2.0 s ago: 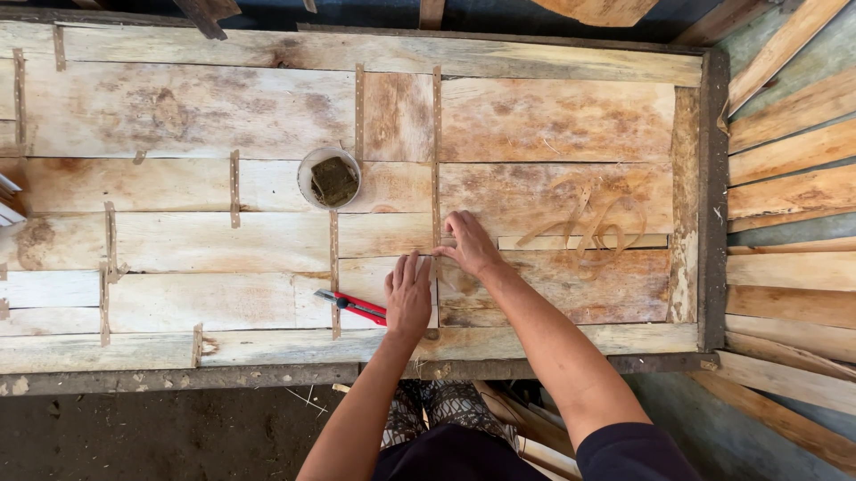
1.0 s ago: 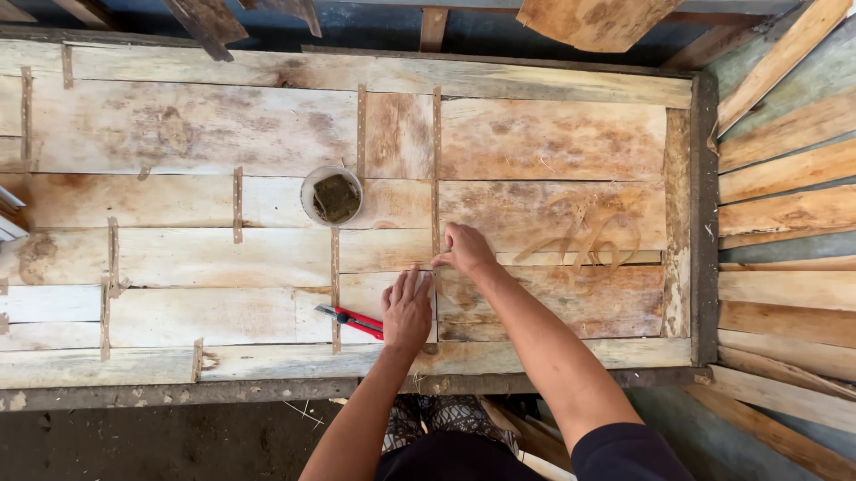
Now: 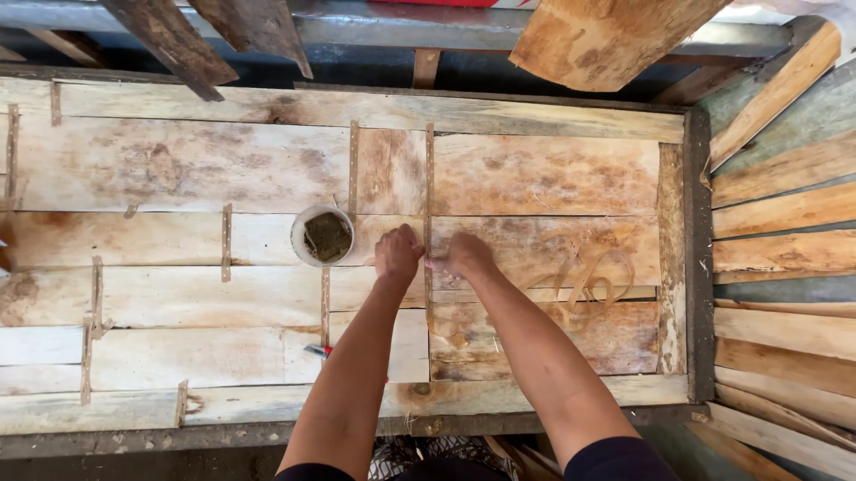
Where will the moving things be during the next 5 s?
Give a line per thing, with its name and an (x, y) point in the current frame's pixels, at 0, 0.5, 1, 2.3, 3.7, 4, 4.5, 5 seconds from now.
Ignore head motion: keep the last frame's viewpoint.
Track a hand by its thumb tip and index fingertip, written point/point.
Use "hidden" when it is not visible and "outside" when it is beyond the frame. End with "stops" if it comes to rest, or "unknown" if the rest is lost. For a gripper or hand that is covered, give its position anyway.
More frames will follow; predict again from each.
short strip of brown paper tape: (448, 327) (448, 327) (448, 327) (448, 327) (439, 334) (439, 334) (434, 336) (393, 330)
left hand: (425, 246)/(411, 239) (424, 247)/(410, 241) (422, 241)/(411, 241) (426, 314)/(417, 323) (432, 333)/(426, 339) (431, 331)/(427, 340) (464, 353)/(460, 351) (385, 330)/(382, 334)
right hand: (427, 267)/(458, 267) (422, 224)/(449, 242) (417, 205)/(437, 236) (426, 282)/(452, 271) (423, 317)/(447, 311) (422, 318)/(448, 313) (422, 322)/(451, 312) (425, 332)/(441, 316)

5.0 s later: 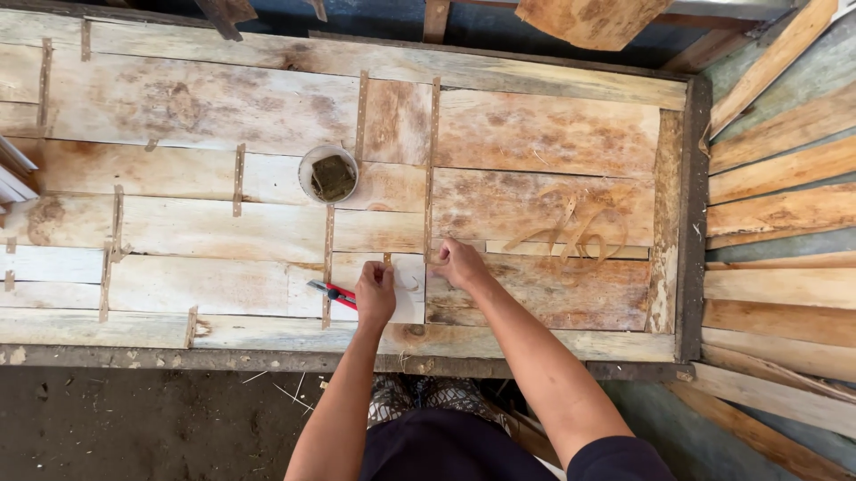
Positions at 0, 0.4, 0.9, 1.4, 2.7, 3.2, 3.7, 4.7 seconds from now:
short strip of brown paper tape: (396, 271) (399, 279) (406, 247) (381, 213) (346, 158) (350, 162) (352, 161) (349, 221)
left hand: (389, 267)/(385, 271) (394, 270)/(393, 272) (400, 263)/(398, 264) (350, 211)/(373, 223) (339, 173)/(334, 171) (339, 176)/(336, 170) (341, 175)/(336, 166) (343, 258)/(340, 245)
right hand: (426, 273)/(443, 260) (432, 258)/(432, 251) (408, 238)/(411, 238) (384, 201)/(393, 195) (346, 175)/(377, 143) (346, 176)/(370, 164) (350, 178)/(372, 175) (349, 179)/(373, 181)

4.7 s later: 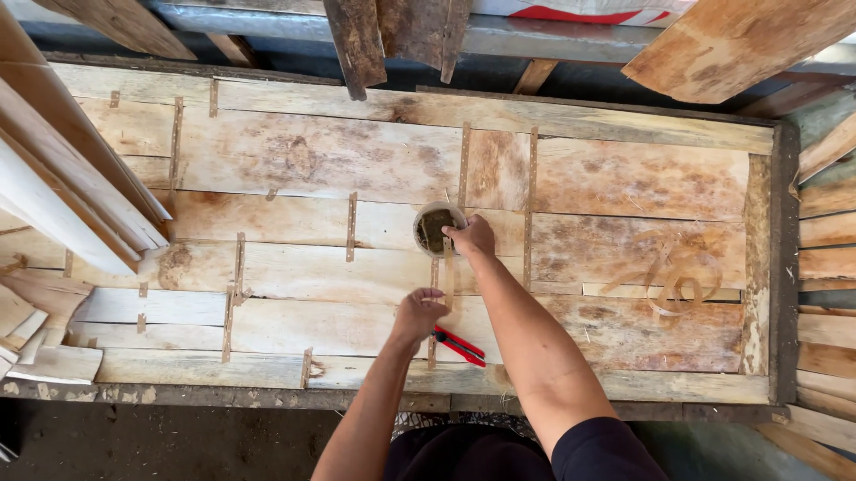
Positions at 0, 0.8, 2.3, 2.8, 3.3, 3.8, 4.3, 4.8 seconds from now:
short strip of brown paper tape: (448, 271) (470, 286) (536, 353) stops
left hand: (446, 309)/(439, 295) (463, 323)/(459, 311) (534, 385)/(524, 379) (529, 382)/(518, 376) (531, 383)/(520, 379) (528, 383)/(517, 380) (534, 393)/(529, 399) (523, 349)/(524, 325)
right hand: (443, 228)/(464, 229) (480, 274)/(487, 265) (530, 315)/(535, 314) stops

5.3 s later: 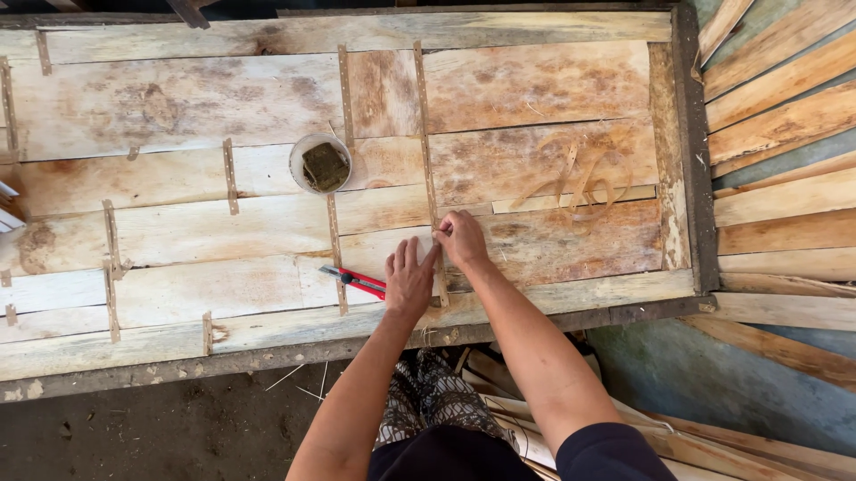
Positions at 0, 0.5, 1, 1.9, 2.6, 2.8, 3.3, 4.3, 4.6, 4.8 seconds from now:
left hand: (430, 272)/(435, 241) (430, 269)/(428, 241) (435, 272)/(441, 236) (436, 268)/(440, 238) (440, 253)/(429, 240) (441, 258)/(429, 239) (445, 272)/(428, 238) (446, 288)/(430, 240) (441, 296)/(427, 240) (444, 306)/(428, 239)
right hand: (434, 233)/(442, 231) (434, 230)/(449, 229) (432, 231)/(448, 228) (433, 231)/(449, 227) (440, 224)/(451, 222) (439, 224)/(450, 223) (453, 253)/(458, 253) (452, 289)/(466, 281) stops

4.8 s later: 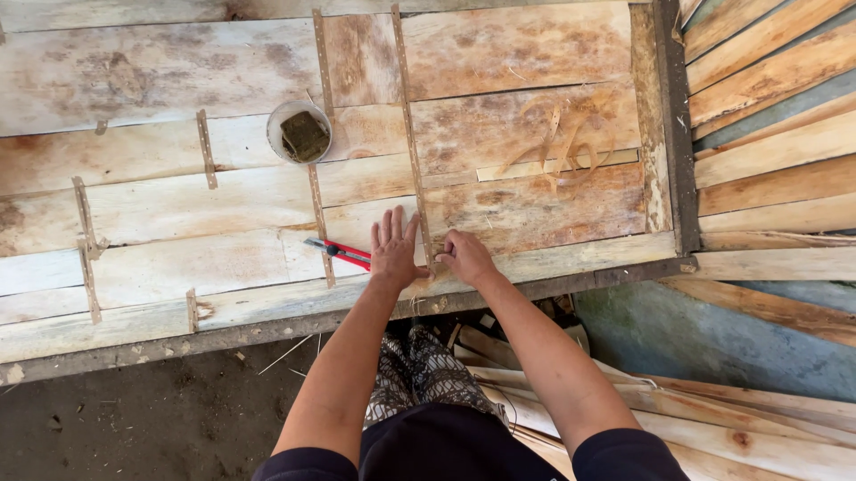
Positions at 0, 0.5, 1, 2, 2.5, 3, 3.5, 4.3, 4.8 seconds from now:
left hand: (431, 277)/(413, 211) (422, 263)/(416, 211) (432, 274)/(412, 211) (422, 248)/(416, 206) (420, 246)/(416, 207) (420, 248)/(416, 212) (414, 247)/(406, 218) (360, 257)/(350, 255) (358, 262)/(345, 245)
right hand: (439, 260)/(451, 253) (441, 256)/(449, 252) (438, 258)/(449, 252) (428, 220)/(440, 220) (410, 206)/(447, 203) (411, 198)/(445, 206) (420, 233)/(440, 216) (414, 208)/(436, 215) (415, 209)/(439, 219)

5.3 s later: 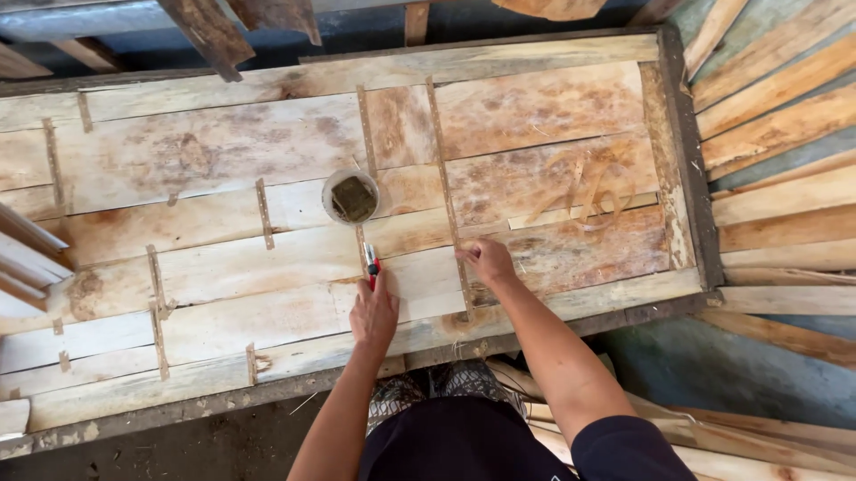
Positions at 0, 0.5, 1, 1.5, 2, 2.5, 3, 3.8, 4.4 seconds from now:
long curled strip of brown paper tape: (591, 186) (591, 186) (591, 186) (602, 188) (612, 190) (629, 183) (617, 185) (626, 177) (626, 175)
left hand: (391, 295)/(382, 273) (421, 282)/(411, 258) (494, 263)/(494, 250) (525, 237)/(524, 235) (563, 225)/(554, 218) (586, 217)/(582, 212) (560, 213)/(547, 200) (581, 229)/(574, 227) (585, 228)/(582, 229)
right hand: (454, 258)/(477, 264) (474, 251)/(478, 255) (543, 231)/(540, 220) (596, 190)/(592, 181) (604, 181)/(600, 180) (632, 176)/(628, 163) (672, 188)/(685, 176) (594, 223)/(593, 224) (579, 230)/(581, 230)

